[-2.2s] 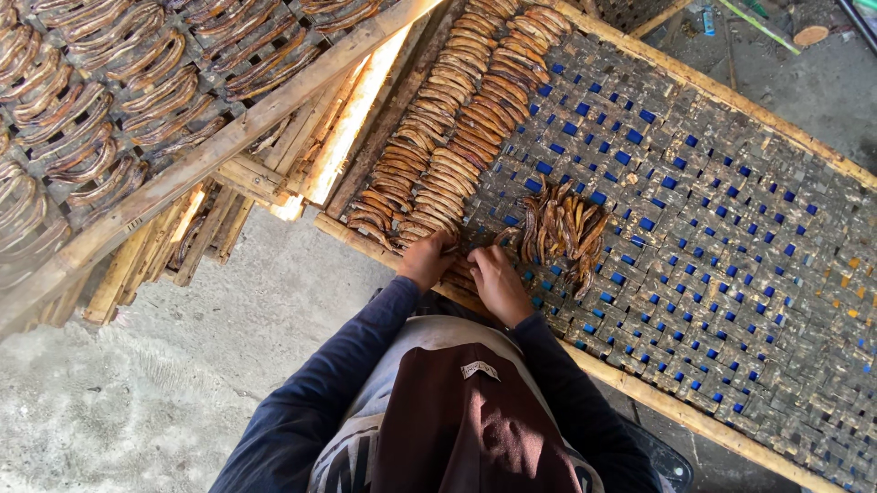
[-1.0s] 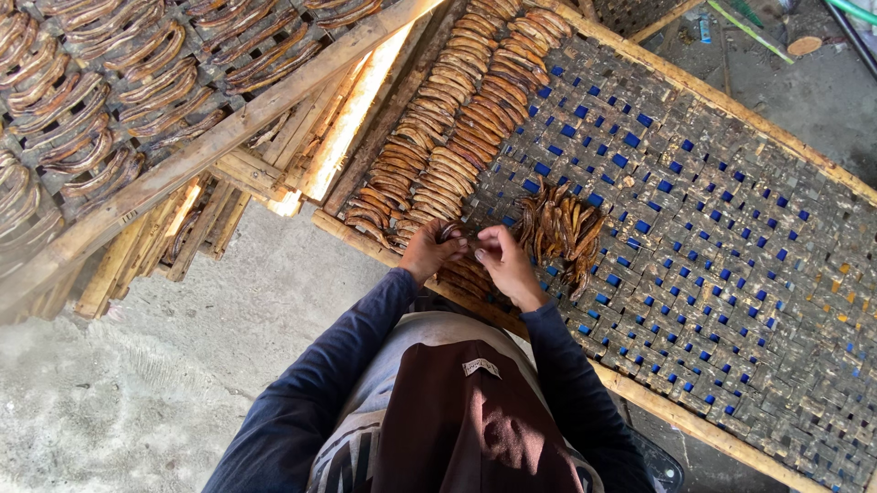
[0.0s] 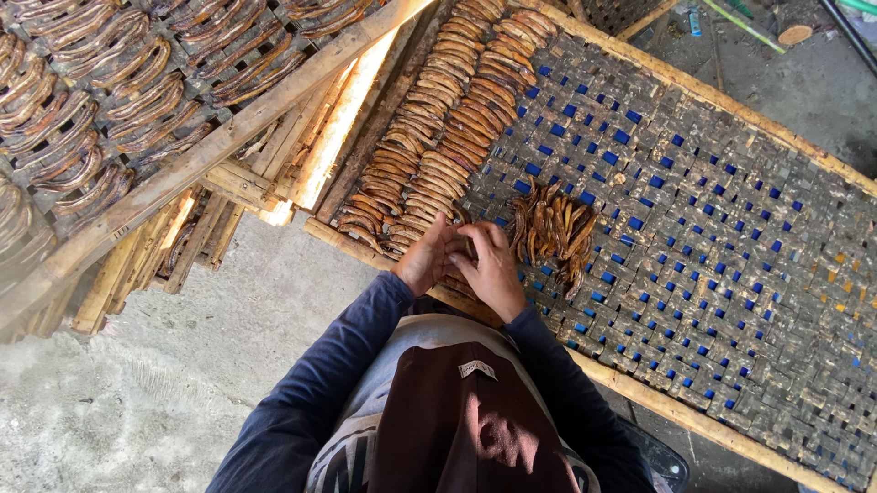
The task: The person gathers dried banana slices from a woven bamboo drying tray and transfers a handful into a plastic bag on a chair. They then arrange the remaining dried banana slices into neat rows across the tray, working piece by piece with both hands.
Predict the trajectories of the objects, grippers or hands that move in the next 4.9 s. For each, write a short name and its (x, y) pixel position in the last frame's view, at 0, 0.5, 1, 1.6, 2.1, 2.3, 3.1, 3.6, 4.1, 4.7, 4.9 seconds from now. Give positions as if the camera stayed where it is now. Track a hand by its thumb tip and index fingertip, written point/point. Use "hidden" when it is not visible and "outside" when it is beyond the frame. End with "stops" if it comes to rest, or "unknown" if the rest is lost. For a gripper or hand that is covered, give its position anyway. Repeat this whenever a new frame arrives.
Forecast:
dark dried banana slice: (459, 219) (464, 244) (479, 237) (473, 250) (472, 255) hidden hidden hidden hidden hidden hidden
brown dried banana slice: hidden hidden hidden hidden (520, 213) (507, 213) (438, 205) (458, 224) (478, 230) (477, 236) (478, 239)
left hand: (439, 217)/(473, 233) (471, 241)/(462, 236) (473, 246)/(477, 236) (448, 251)/(464, 244) (464, 239)/(468, 230) (487, 235)/(489, 219) (434, 207)/(441, 209) (450, 217)/(457, 228) (464, 229)/(467, 219) (463, 242)/(465, 216) (466, 240)/(464, 219)
right hand: (454, 258)/(462, 232) (465, 256)/(469, 230) (480, 241)/(478, 236) (491, 262)/(494, 263) (510, 225)/(524, 215) (507, 221)/(517, 214) (475, 245)/(471, 236) (485, 243)/(484, 238) (488, 229)/(494, 222) (489, 244)/(499, 235) (494, 242)/(501, 235)

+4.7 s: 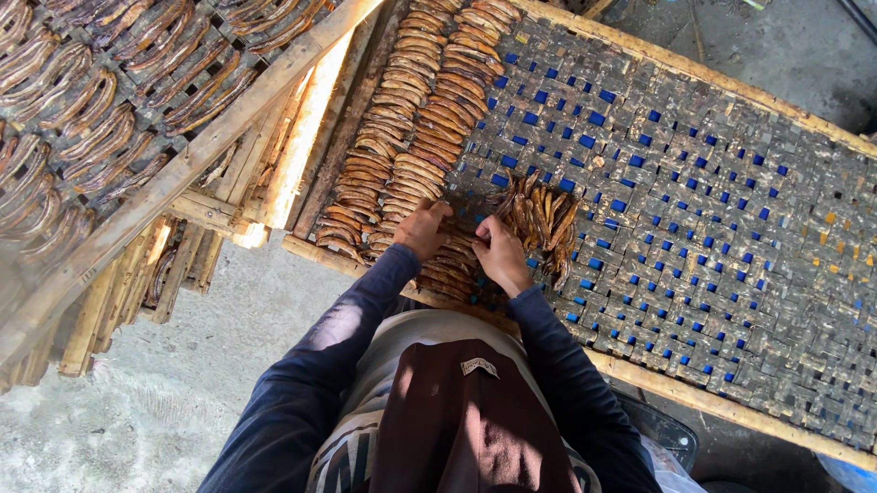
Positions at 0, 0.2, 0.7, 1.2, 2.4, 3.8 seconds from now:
left hand: (447, 241)/(447, 215) (450, 239)/(446, 217) (446, 237)/(447, 217) (447, 237)/(446, 224) (441, 234)/(455, 219) (464, 210)/(465, 206)
right hand: (473, 241)/(482, 230) (478, 238)/(485, 231) (487, 237)/(483, 234) (483, 254)/(478, 244) (495, 252)/(480, 240) (485, 211)/(496, 201)

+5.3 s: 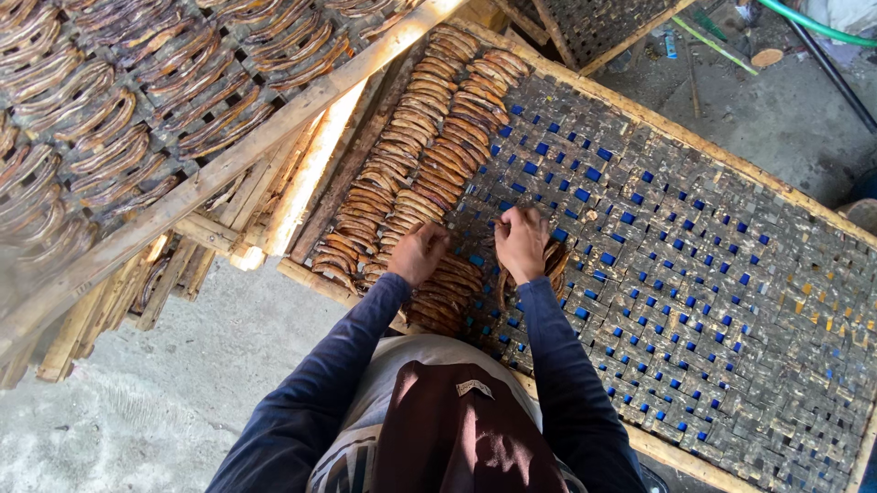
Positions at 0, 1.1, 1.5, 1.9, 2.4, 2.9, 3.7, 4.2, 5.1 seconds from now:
brown dried banana slice: hidden hidden (516, 250) (465, 233) (465, 247) hidden hidden hidden hidden
brown dried banana slice: hidden hidden hidden hidden hidden (499, 262) (466, 232) (466, 243) hidden
golden dried banana slice: hidden hidden hidden hidden hidden hidden hidden (518, 257) (495, 224)
left hand: (446, 240)/(444, 234) (452, 246)/(451, 240) (466, 255)/(466, 247) (459, 230)/(463, 221) (452, 240)/(456, 231) (484, 267)/(487, 255) (452, 236)/(461, 227) (455, 235)/(460, 229) (488, 238)/(496, 235)
right hand: (496, 222)/(505, 220) (533, 248)/(531, 241) (518, 251)/(514, 246) (481, 238)/(483, 236) (503, 259)/(500, 252) (502, 273)/(508, 268) (483, 247)/(477, 234) (512, 262)/(520, 255) (507, 241)/(513, 234)

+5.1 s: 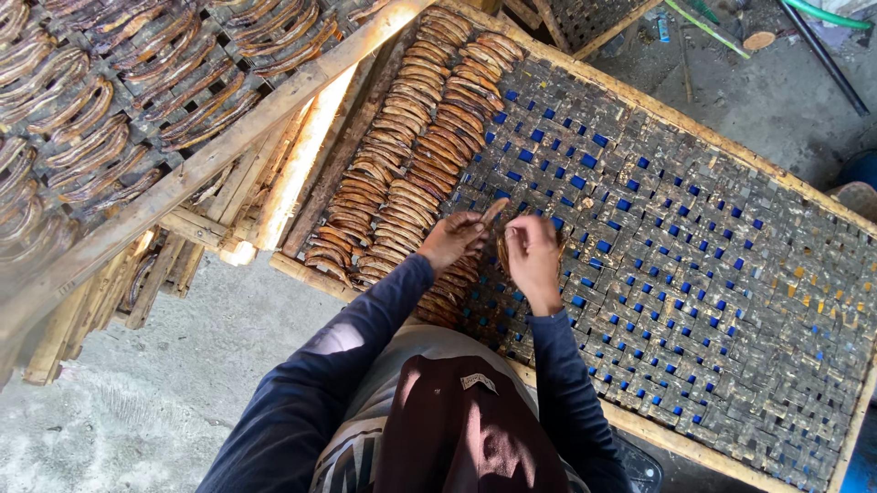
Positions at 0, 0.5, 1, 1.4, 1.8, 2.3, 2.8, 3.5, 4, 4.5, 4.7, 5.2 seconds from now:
golden dried banana slice: (491, 214) (465, 208) (466, 219) (466, 219) hidden hidden hidden hidden hidden hidden hidden hidden
brown dried banana slice: hidden hidden (532, 225) (532, 234) (498, 208) (475, 208) (467, 212) (466, 211) hidden hidden hidden hidden
brown dried banana slice: hidden hidden hidden hidden hidden hidden hidden (516, 238) (489, 218) (466, 197) (469, 207) (469, 207)
left hand: (484, 228)/(491, 225) (456, 210)/(459, 202) (451, 213)/(456, 205) (481, 242)/(485, 233) (486, 218)/(493, 201) (466, 220)/(471, 201) (453, 201)/(464, 197) (481, 240)/(486, 231) (478, 220)/(483, 214) (455, 196)/(458, 190) (452, 196)/(456, 191) (483, 239)/(486, 231)
right hand: (503, 231)/(509, 223) (470, 222)/(469, 214) (533, 221)/(531, 213) (529, 235)/(535, 227) (509, 208)/(509, 199) (487, 205)/(493, 198) (491, 226)/(492, 222) (506, 253)/(519, 246) (501, 218)/(504, 209) (477, 202)/(480, 198) (497, 207)/(494, 203) (515, 263)/(521, 259)

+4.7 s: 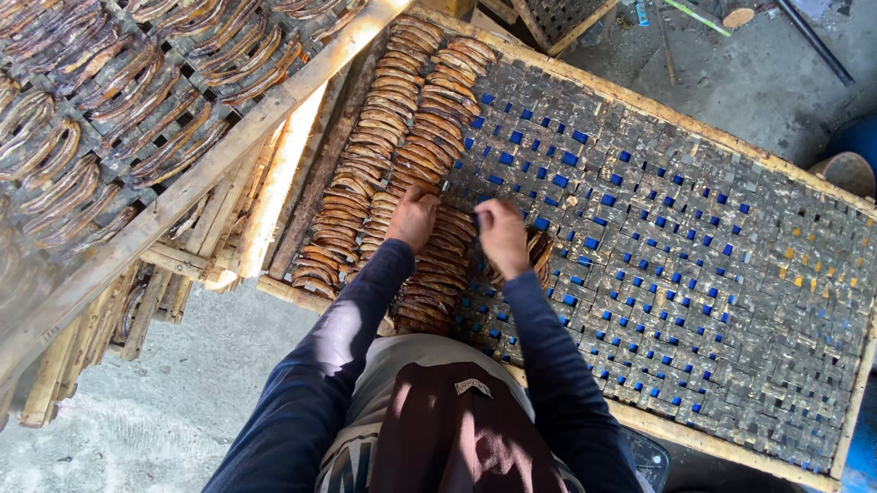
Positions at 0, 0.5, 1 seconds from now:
thin dried banana slice: hidden (507, 259) (464, 206)
left hand: (436, 203)/(439, 197) (470, 244)/(472, 235) (455, 203)/(458, 197)
right hand: (481, 211)/(478, 207) (504, 265)/(510, 261) (474, 207)/(479, 200)

